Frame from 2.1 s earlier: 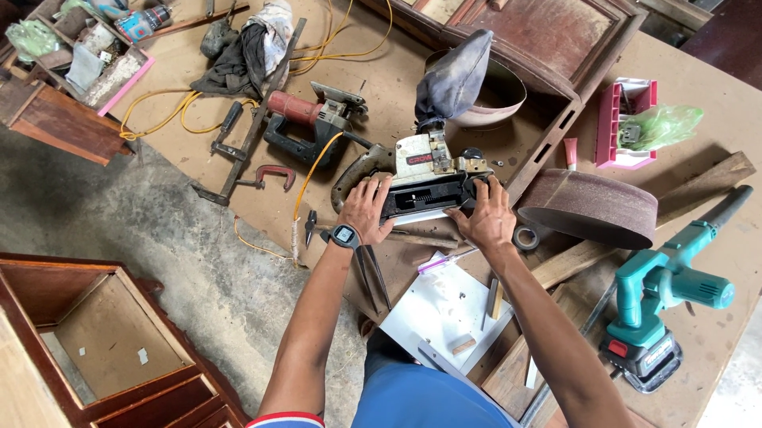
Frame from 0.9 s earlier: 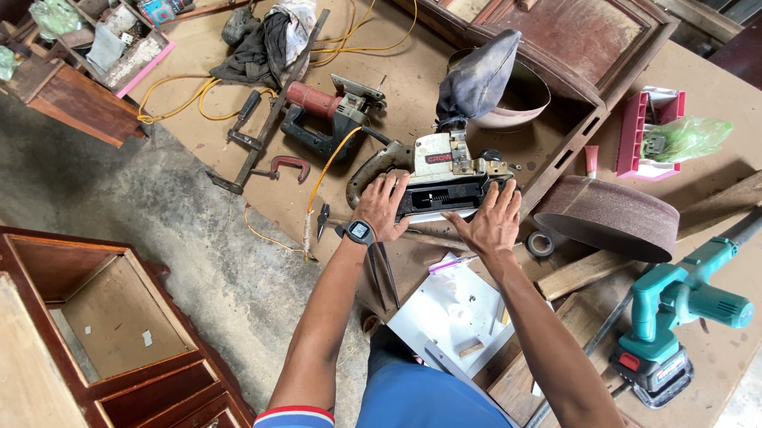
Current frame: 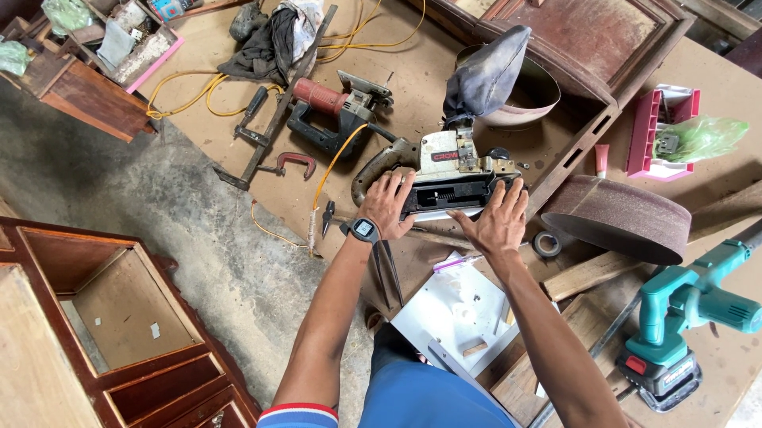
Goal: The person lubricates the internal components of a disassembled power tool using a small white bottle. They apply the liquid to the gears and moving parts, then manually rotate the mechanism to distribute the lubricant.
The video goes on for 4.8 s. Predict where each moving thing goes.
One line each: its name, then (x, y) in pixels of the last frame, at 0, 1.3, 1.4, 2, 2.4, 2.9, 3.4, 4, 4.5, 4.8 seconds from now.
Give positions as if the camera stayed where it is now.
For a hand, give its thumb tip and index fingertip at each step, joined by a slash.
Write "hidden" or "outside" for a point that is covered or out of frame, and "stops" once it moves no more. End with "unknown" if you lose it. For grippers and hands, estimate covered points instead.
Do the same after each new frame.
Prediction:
left hand: (412, 217)/(414, 172) (414, 217)/(415, 188) stops
right hand: (450, 217)/(502, 185) (462, 214)/(498, 192) (473, 210)/(498, 201) (472, 209)/(484, 207) (473, 209)/(484, 207) (474, 209)/(485, 209) (475, 210)/(486, 210) (472, 210)/(488, 208) (460, 211)/(486, 208) (453, 212)/(485, 208)

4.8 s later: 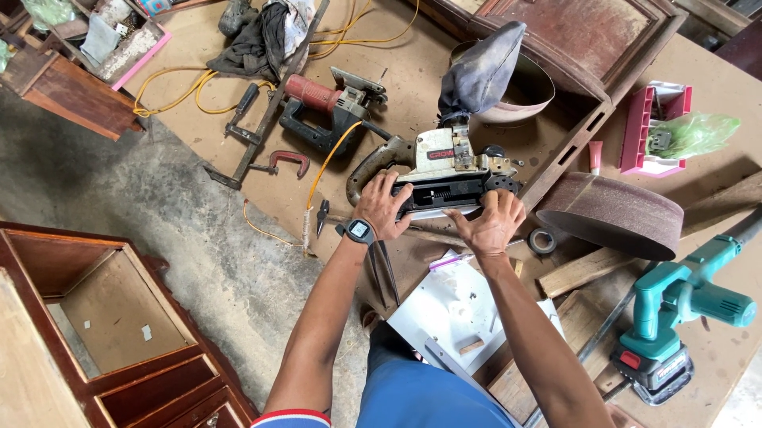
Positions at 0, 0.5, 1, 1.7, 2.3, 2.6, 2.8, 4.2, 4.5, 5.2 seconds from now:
small white squeeze bottle: (458, 308) (458, 308) (458, 308) (458, 308) (458, 308) (458, 308) (458, 308) (450, 287) (429, 251) (434, 229)
right hand: (451, 209)/(484, 205) (452, 212)/(484, 206) (454, 209)/(485, 206) (462, 212)/(486, 202) (484, 330)/(478, 295) (475, 331)/(468, 287) (444, 327)/(460, 293) (435, 295)/(447, 273) (413, 261)/(423, 241) (429, 232)/(442, 204)

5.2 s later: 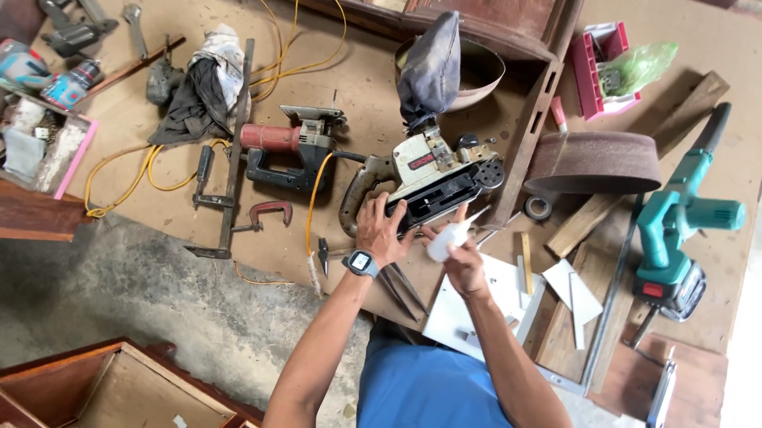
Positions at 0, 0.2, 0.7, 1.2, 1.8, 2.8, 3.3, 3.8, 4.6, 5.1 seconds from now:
small white squeeze bottle: (449, 240) (451, 238) (451, 240) (448, 233) (407, 200) (431, 186) (436, 186) (441, 187) (435, 194) (432, 196)
left hand: (413, 229)/(403, 201) (413, 230)/(403, 202) (414, 236)/(410, 202) (441, 251)/(448, 204) (399, 213)/(413, 183) (418, 195)/(437, 176) (416, 192)/(442, 177) (420, 191)/(443, 177) (413, 198)/(437, 181) (411, 202)/(434, 184)

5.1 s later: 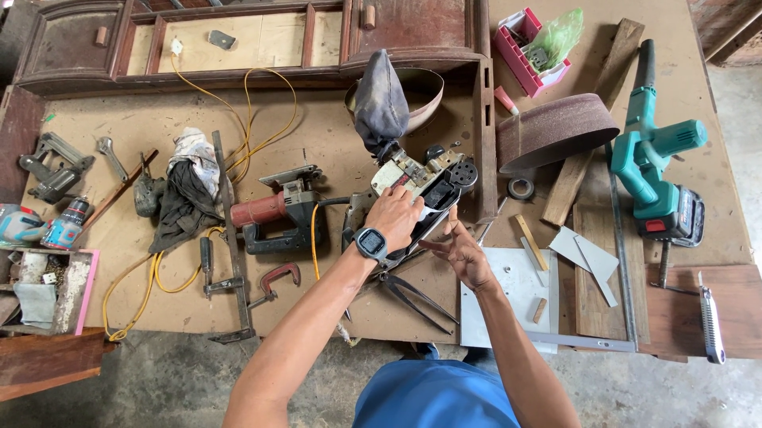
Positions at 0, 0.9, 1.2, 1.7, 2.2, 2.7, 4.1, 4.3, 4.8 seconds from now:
small white squeeze bottle: (421, 213) (421, 215) hidden hidden hidden hidden hidden hidden (395, 236)
left hand: (405, 224)/(419, 201) (403, 228)/(419, 205) (404, 231)/(417, 207) (401, 238)/(415, 208) (397, 241)/(411, 213) (397, 247)/(408, 215) (386, 255)/(396, 227) (382, 254)/(394, 229) (376, 255)/(391, 230)

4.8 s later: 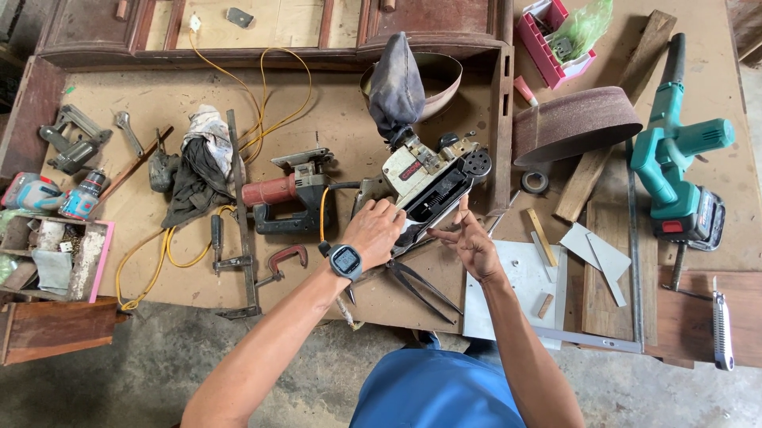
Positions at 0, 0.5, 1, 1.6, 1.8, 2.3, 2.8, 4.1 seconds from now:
small white squeeze bottle: (404, 224) (436, 198) (445, 192) (442, 197) (441, 199) (430, 209) (384, 244) (309, 273)
left hand: (383, 241)/(400, 217) (424, 210)/(437, 185) (429, 203)/(444, 181) (427, 209)/(442, 185) (424, 213)/(438, 188) (414, 222)/(430, 197) (386, 252)/(373, 224) (447, 215)/(422, 199)
right hand: (466, 252)/(459, 222) (465, 252)/(457, 222) (466, 252)/(458, 219) (465, 252)/(459, 222) (465, 250)/(458, 219) (469, 252)/(462, 223) (466, 249)/(462, 227) (469, 241)/(470, 209)

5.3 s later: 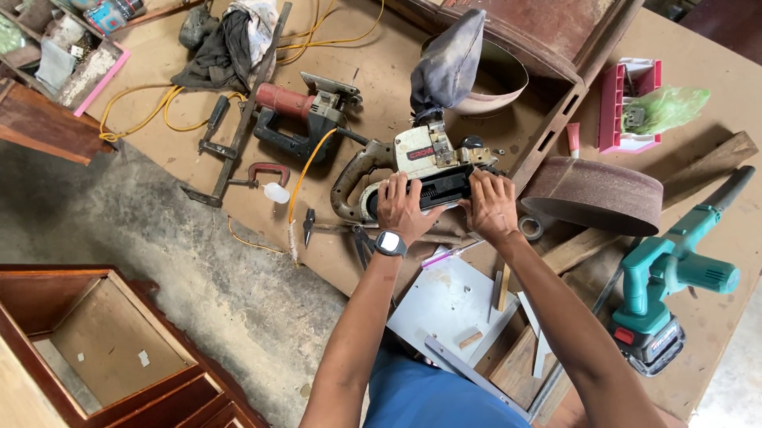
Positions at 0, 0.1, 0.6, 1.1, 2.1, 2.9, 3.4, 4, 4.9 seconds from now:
left hand: (441, 207)/(417, 189) (443, 208)/(419, 190) (441, 215)/(407, 175) (439, 215)/(408, 176) (431, 219)/(410, 177) (430, 218)/(410, 178) (426, 218)/(410, 178) (418, 220)/(411, 177) (446, 216)/(418, 168)
right hand: (456, 199)/(471, 175) (458, 201)/(473, 179) (459, 206)/(477, 185) (454, 209)/(474, 179) stops

